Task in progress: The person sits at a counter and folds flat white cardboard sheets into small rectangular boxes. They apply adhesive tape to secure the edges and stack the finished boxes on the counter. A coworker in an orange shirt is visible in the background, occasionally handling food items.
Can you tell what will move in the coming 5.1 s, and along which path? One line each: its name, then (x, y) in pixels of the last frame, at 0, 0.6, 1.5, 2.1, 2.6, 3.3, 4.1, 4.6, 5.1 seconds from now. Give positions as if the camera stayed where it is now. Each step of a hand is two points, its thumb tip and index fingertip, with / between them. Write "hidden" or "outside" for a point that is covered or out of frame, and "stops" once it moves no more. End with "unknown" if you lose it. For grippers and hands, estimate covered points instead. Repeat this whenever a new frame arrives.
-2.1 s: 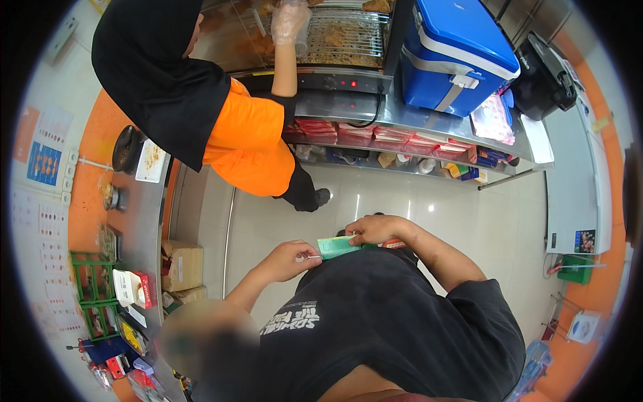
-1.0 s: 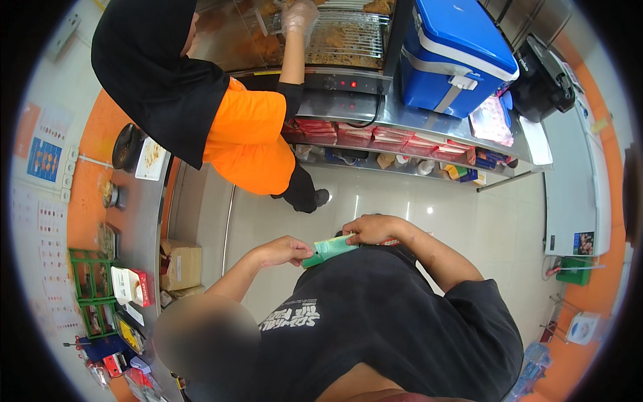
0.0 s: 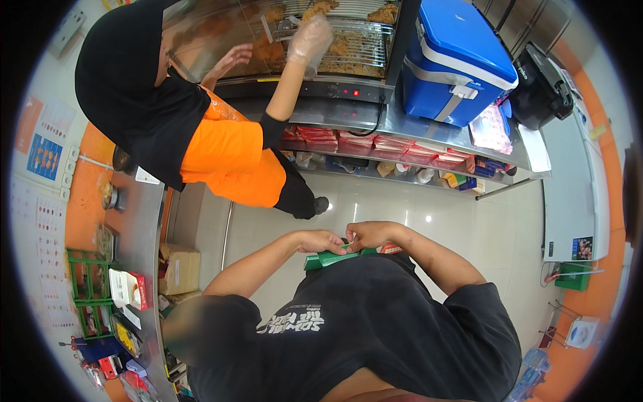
flat cardboard box blank, white inside with green and orange print: (352, 255) (360, 250) (354, 257) (370, 281) (388, 334) (375, 381) outside outside outside
left hand: (346, 253)/(343, 258) (343, 253)/(345, 257) (338, 261)/(341, 257) (355, 287)/(359, 281) (382, 343)/(381, 341) (362, 399)/(355, 399) outside outside outside
right hand: (348, 250)/(350, 241) (386, 247)/(384, 246) (375, 268)/(377, 263) (402, 281)/(396, 278) (423, 325)/(418, 320) (391, 359)/(388, 355) outside outside outside

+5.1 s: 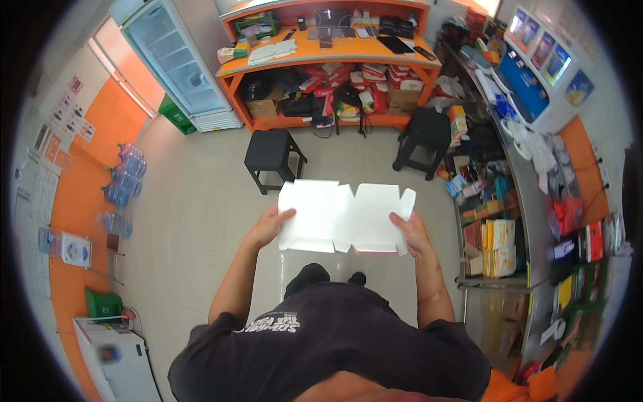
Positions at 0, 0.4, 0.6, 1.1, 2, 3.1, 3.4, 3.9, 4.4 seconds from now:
flat cardboard box blank, white inside with green and orange print: (347, 217) (293, 174) (295, 139) (321, 84) (297, 48) (290, 61) (289, 57) (291, 58) (292, 51)
left hand: (293, 210)/(295, 207) (274, 175)/(270, 176) (279, 144)/(275, 144) (293, 91)/(297, 86) (279, 54)/(271, 48) (267, 60)/(262, 59) (267, 58)/(265, 58) (274, 61)/(272, 62) (279, 51)/(280, 46)
right hand: (391, 214)/(389, 207) (304, 167)/(311, 158) (304, 129)/(312, 123) (346, 79)/(349, 80) (314, 45)/(316, 46) (318, 50)/(324, 50) (305, 55)/(311, 58) (303, 56)/(311, 57) (305, 51)/(309, 53)

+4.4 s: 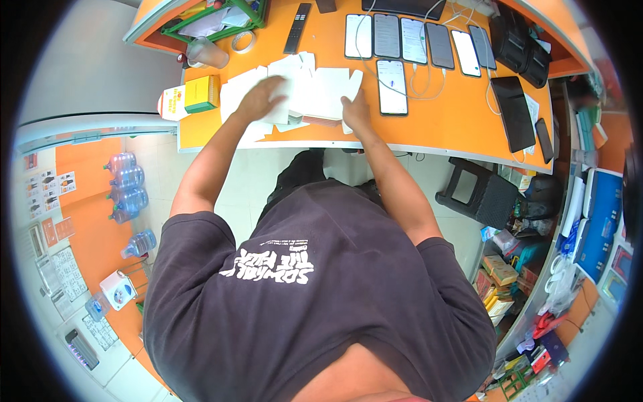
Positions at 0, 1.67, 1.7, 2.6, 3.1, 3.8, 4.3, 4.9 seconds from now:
flat cardboard box blank, white inside with green and orange print: (313, 93) (310, 91) (310, 90) (311, 96) (315, 95) (310, 94) (308, 95) (297, 86)
left hand: (283, 98)/(284, 79) (298, 110)/(302, 87) (298, 110)/(302, 86) (296, 118)/(297, 76) (332, 94)/(338, 78) (332, 94)/(337, 78) (332, 94)/(338, 78) (328, 91)/(333, 72)
right hand: (343, 97)/(352, 92) (345, 95)/(354, 94) (348, 95)/(356, 95) (360, 101)/(369, 97) (351, 138)/(356, 122) (355, 118)/(357, 116) (358, 124)/(350, 117) (346, 114)/(344, 113)

